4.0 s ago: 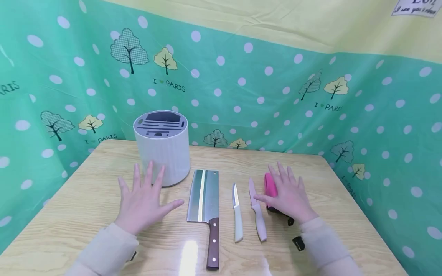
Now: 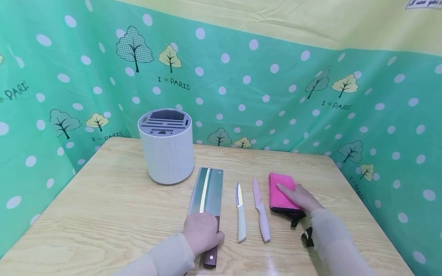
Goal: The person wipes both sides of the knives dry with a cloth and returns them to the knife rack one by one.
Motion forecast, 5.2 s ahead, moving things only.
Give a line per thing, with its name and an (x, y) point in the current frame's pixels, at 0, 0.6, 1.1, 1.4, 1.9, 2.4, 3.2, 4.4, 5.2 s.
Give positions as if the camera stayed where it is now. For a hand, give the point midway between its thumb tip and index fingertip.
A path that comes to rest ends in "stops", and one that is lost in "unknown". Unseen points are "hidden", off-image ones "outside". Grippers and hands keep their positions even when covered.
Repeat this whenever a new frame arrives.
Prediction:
cleaver with brown wooden handle: (207, 205) (204, 197) (203, 195) (199, 193) (197, 191) (198, 189) (208, 189) (225, 196) (226, 198)
pink cloth with black trim: (284, 193) (284, 193) (284, 194) (283, 193) (283, 192) (283, 188) (273, 185) (248, 192) (236, 199)
left hand: (211, 240) (206, 228) (200, 222) (192, 217) (184, 213) (186, 214) (190, 217) (200, 220) (204, 221)
right hand: (285, 188) (284, 190) (286, 187) (286, 186) (284, 185) (284, 180) (270, 174) (241, 180) (229, 188)

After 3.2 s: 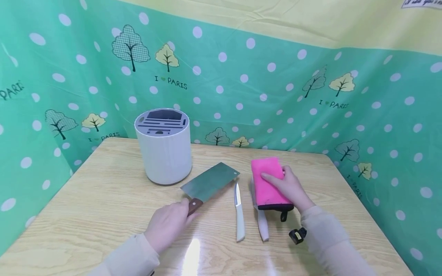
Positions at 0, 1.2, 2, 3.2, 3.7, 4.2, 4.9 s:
cleaver with brown wooden handle: (206, 189) (223, 196) (224, 198) (225, 198) (224, 198) (225, 197) (228, 197)
pink cloth with black trim: (271, 184) (247, 192) (235, 198) (234, 198) (239, 195) (245, 193) (255, 188)
left hand: (188, 217) (198, 220) (202, 221) stops
right hand: (268, 173) (239, 179) (227, 188) (227, 188) (232, 185) (238, 183) (250, 177)

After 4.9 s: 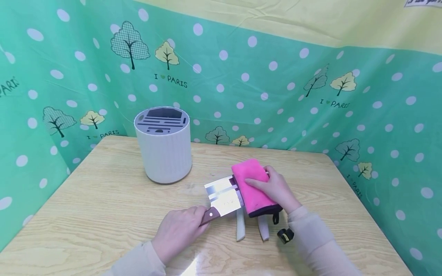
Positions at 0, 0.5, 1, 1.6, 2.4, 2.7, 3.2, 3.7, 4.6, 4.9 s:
pink cloth with black trim: (256, 188) (264, 185) (270, 183) (272, 182) (263, 183) (260, 184) (254, 186) (248, 189) (237, 195) (235, 197)
right hand: (250, 176) (260, 173) (268, 172) (273, 170) (263, 172) (259, 173) (253, 174) (245, 176) (235, 184) (233, 186)

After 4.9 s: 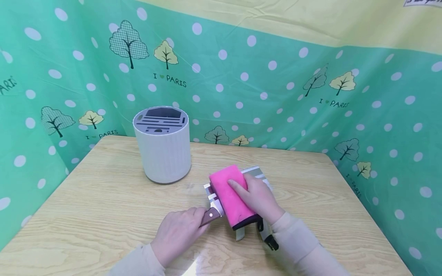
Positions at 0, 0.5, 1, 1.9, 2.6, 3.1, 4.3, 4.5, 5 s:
pink cloth with black trim: (234, 197) (229, 199) (227, 200) (231, 198) (239, 193) (245, 190) (262, 183) (261, 183) (252, 185)
right hand: (232, 185) (227, 188) (224, 189) (230, 187) (238, 182) (244, 177) (263, 171) (262, 171) (251, 174)

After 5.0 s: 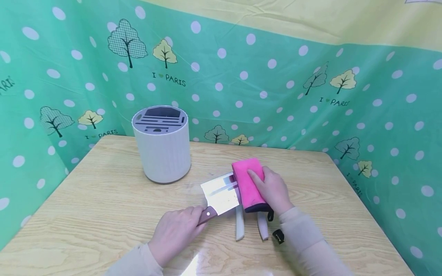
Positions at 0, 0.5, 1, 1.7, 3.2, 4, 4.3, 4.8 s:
cleaver with brown wooden handle: (224, 195) (224, 194) (224, 195) (224, 195) (225, 193) (218, 173) (217, 167) (216, 163)
pink cloth with black trim: (252, 185) (246, 187) (241, 189) (234, 192) (226, 199) (238, 194) (238, 201) (235, 215)
left hand: (200, 220) (200, 220) (200, 220) (201, 221) (202, 220) (195, 200) (192, 195) (191, 190)
right hand: (251, 173) (245, 175) (240, 179) (233, 183) (224, 186) (238, 178) (236, 185) (229, 200)

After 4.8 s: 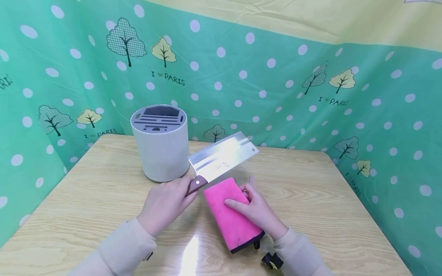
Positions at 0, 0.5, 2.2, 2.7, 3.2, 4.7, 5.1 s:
cleaver with brown wooden handle: (215, 163) (221, 166) (229, 175) (227, 175) (226, 175) (224, 178) (225, 179)
pink cloth with black trim: (233, 214) (231, 205) hidden (218, 190) (220, 190) (238, 186) (243, 185)
left hand: (190, 190) (195, 195) (202, 204) (201, 204) (200, 206) (196, 208) (195, 207)
right hand: (228, 199) (226, 187) unknown

